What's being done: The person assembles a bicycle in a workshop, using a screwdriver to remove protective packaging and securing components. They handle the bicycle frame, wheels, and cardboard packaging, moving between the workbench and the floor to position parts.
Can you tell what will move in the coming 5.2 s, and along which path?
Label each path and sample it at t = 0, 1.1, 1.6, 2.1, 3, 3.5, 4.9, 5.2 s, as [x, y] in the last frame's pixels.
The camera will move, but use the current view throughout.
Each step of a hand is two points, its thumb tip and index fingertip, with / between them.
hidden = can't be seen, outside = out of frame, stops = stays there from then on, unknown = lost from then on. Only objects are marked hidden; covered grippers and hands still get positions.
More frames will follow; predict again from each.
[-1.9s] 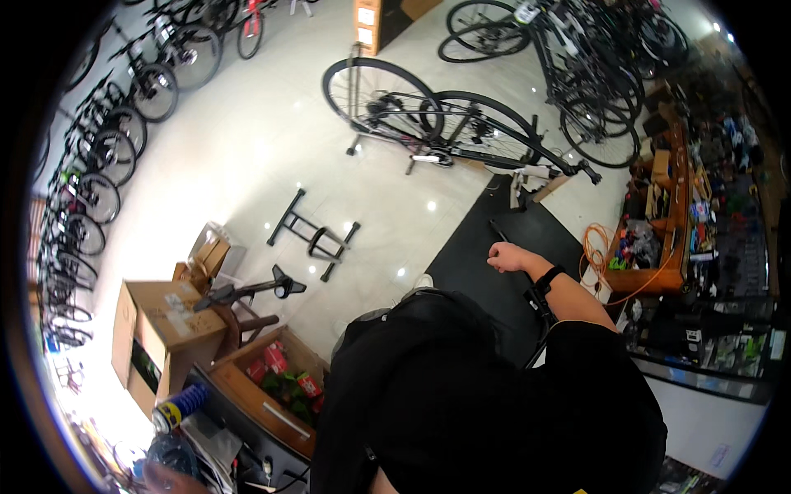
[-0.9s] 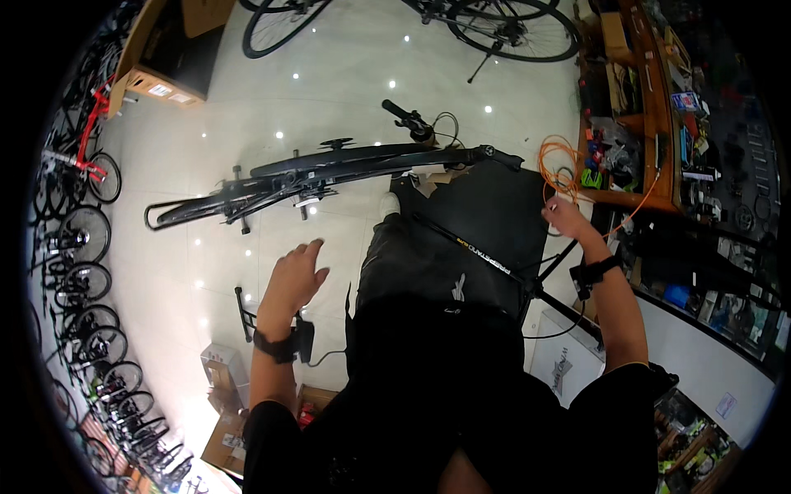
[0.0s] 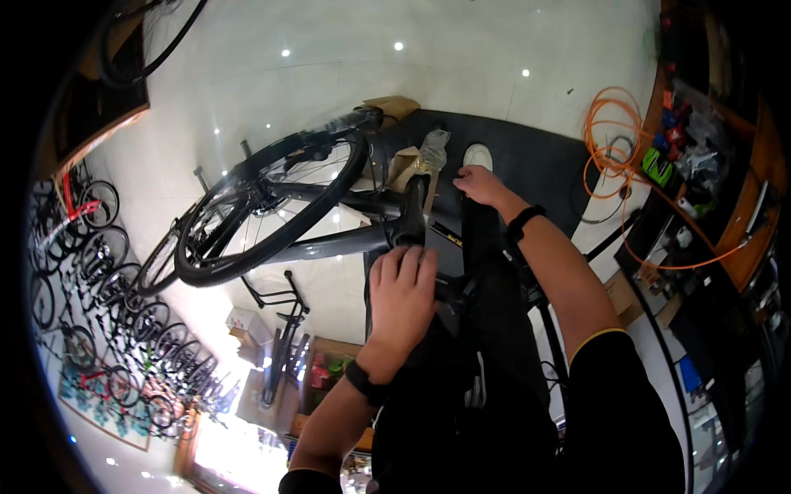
black bicycle frame with rear wheel: [303, 228] [305, 228] [304, 234] [301, 234] [311, 236] [310, 233] [289, 248] [262, 271]
brown cardboard fork wrap: [424, 195] [426, 196] [445, 189] [411, 190] [486, 71] [448, 204] [581, 230] [589, 235]
left hand: [432, 292]/[434, 250] [428, 272]/[430, 267] [430, 276]/[432, 273] [434, 285]/[437, 271] [438, 297]/[444, 276] [458, 302]/[460, 289] [452, 286]/[458, 268] [470, 292]/[462, 260]
right hand: [451, 180]/[457, 179] [427, 180]/[427, 188] [434, 207]/[440, 223] [476, 223]/[486, 233] [523, 95]/[525, 92] [464, 205]/[470, 172] [614, 237]/[620, 234] [627, 229]/[632, 220]

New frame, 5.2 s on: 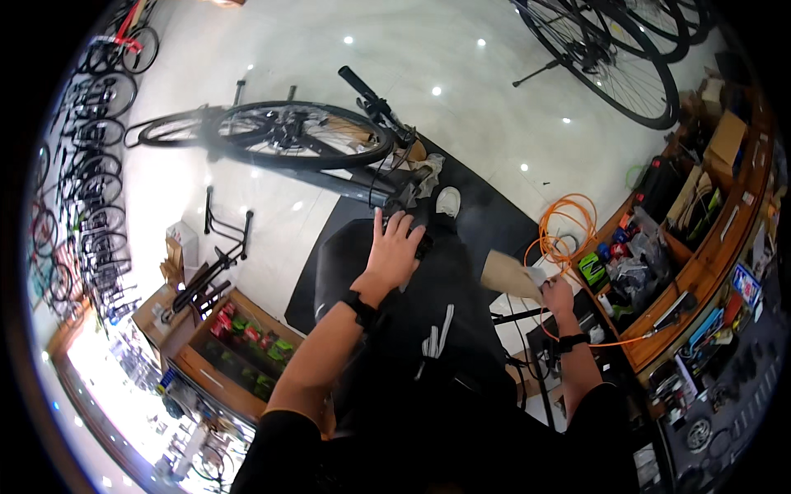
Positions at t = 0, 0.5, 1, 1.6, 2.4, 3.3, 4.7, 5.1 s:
black bicycle frame with rear wheel: [284, 164] [204, 191] [171, 214] [278, 162] [259, 196] [299, 175] [265, 176] [275, 172]
brown cardboard fork wrap: [512, 275] [436, 236] [290, 307] [363, 374] [396, 347] [427, 381] [408, 353] [407, 349]
left hand: [414, 258]/[421, 230] [394, 291]/[374, 220] [295, 301]/[286, 271] [353, 363]/[343, 353] [384, 340]/[376, 334] [416, 375]/[407, 370] [402, 349]/[393, 346] [403, 345]/[396, 342]
right hand: [544, 284]/[551, 282] [489, 261]/[495, 235] [287, 261]/[297, 252] [425, 223]/[436, 215] [387, 205]/[392, 206] [420, 197]/[424, 196] [387, 174]/[397, 174] [400, 170]/[409, 169]

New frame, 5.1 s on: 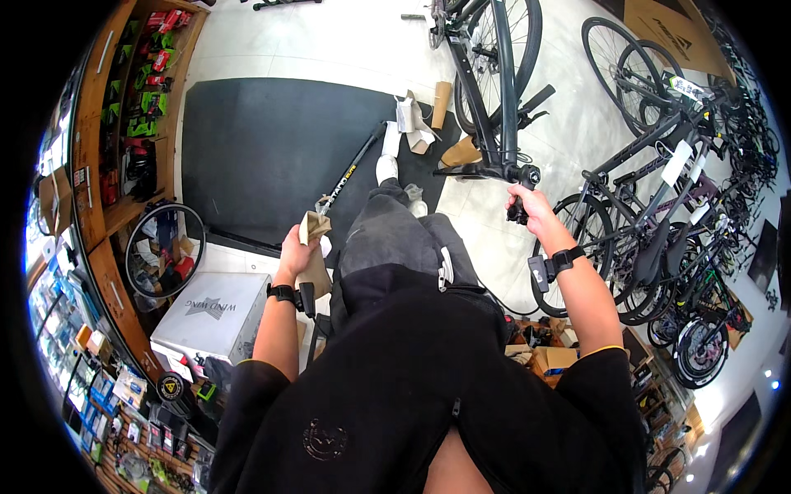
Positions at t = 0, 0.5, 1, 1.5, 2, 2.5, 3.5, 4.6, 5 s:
black bicycle frame with rear wheel: [488, 80] [485, 82] [507, 80] [508, 85] [506, 84] [480, 65] [485, 69] [479, 78] [480, 65]
black front bicycle wheel: [497, 59] [497, 59] [497, 59] [497, 59] [497, 59] [497, 59] [534, 105] [578, 107] [611, 107]
brown cardboard fork wrap: [315, 247] [320, 239] [327, 254] [304, 248] [315, 250] [373, 265] [537, 238] stops
left hand: [318, 242]/[310, 231] [323, 233]/[315, 221] [328, 254]/[322, 242] [311, 246]/[303, 234] [320, 246]/[311, 234] [378, 253]/[369, 239] [535, 238]/[542, 217] [527, 237]/[535, 221] [528, 235]/[536, 217]
right hand: [510, 188]/[511, 193] [507, 187]/[507, 192] [545, 179]/[547, 185] [552, 195]/[552, 201] [548, 201]/[548, 207] [516, 198]/[518, 205] [560, 133]/[578, 142] [600, 126]/[603, 131] [633, 128]/[637, 133]

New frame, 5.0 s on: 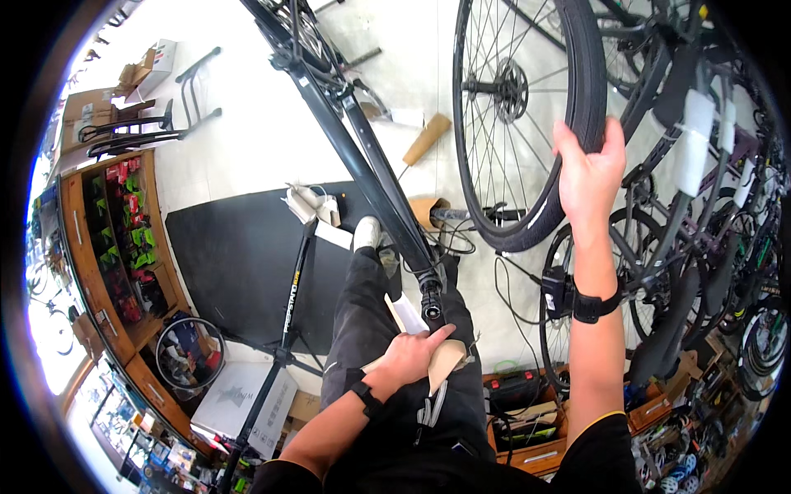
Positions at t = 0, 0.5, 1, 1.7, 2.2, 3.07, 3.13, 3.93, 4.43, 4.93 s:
black bicycle frame with rear wheel: [340, 130] [242, 107] stops
black front bicycle wheel: [519, 96] hidden hidden hidden [65, 350] [113, 372] [116, 373] [121, 377] [104, 366] hidden
brown cardboard fork wrap: [441, 358] [379, 350] [259, 376] [293, 387] [271, 381] [218, 341] [213, 345] [190, 396] [102, 354] [54, 281]
left hand: [437, 354]/[450, 326] [373, 350]/[385, 312] [264, 380]/[243, 361] [301, 394]/[295, 386] [272, 383]/[269, 380] [213, 338]/[221, 342] [207, 342]/[217, 344] [189, 393]/[192, 395] [100, 349]/[96, 350] [51, 274]/[56, 257]

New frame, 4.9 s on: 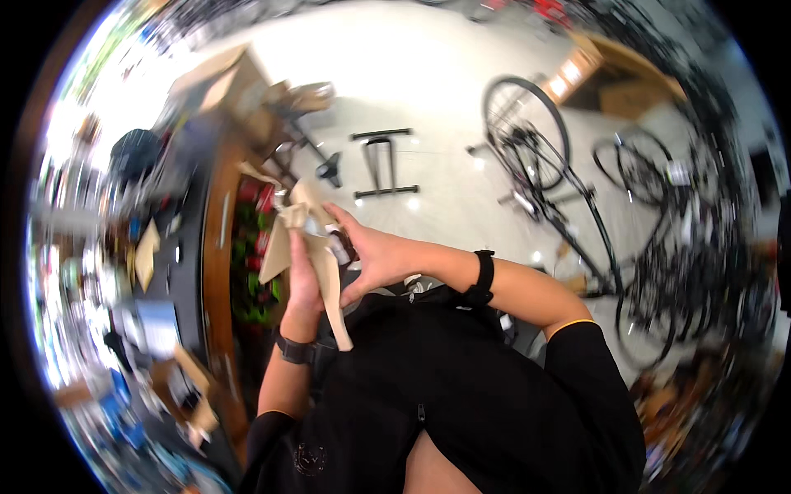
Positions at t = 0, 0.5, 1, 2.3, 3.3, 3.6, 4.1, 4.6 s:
brown cardboard fork wrap: [309, 247] [514, 287] [559, 345] [450, 252] [408, 246] [406, 248] [413, 250] [418, 253]
white-lined cardboard strip: hidden hidden hidden [476, 326] [522, 318] [515, 316] [504, 348] [479, 293]
clear plastic wrap: hidden [544, 338] [544, 338] [544, 338] [544, 338] [545, 307] [534, 316] [532, 269]
left hand: [290, 232]/[320, 215] [521, 291]/[527, 299] [569, 339]/[589, 310] [451, 257]/[449, 248] [410, 251]/[406, 238] [408, 252]/[403, 240] [414, 254]/[411, 243] [419, 257]/[416, 244]
right hand: [342, 303]/[329, 199] [521, 289]/[551, 297] [569, 347]/[574, 349] [492, 323]/[495, 329] [533, 316]/[545, 312] [533, 313]/[537, 311] [519, 334]/[518, 332] [503, 283]/[510, 270]

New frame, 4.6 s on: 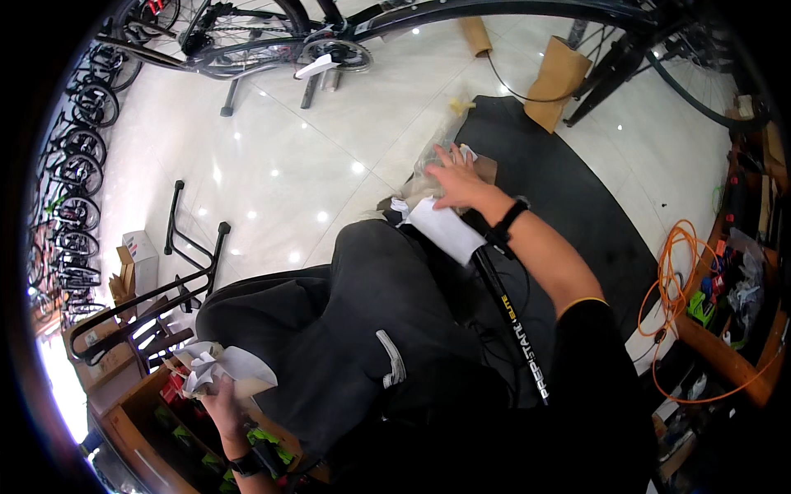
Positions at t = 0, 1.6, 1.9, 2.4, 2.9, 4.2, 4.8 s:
brown cardboard fork wrap: [222, 370] [148, 321] [64, 295] [56, 198] [75, 112] hidden hidden
white-lined cardboard strip: [445, 231] [89, 100] hidden hidden hidden hidden hidden
left hand: [224, 377]/[211, 361] [136, 339]/[142, 327] [59, 304]/[66, 307] [54, 201]/[60, 204] [66, 125]/[77, 111] unknown

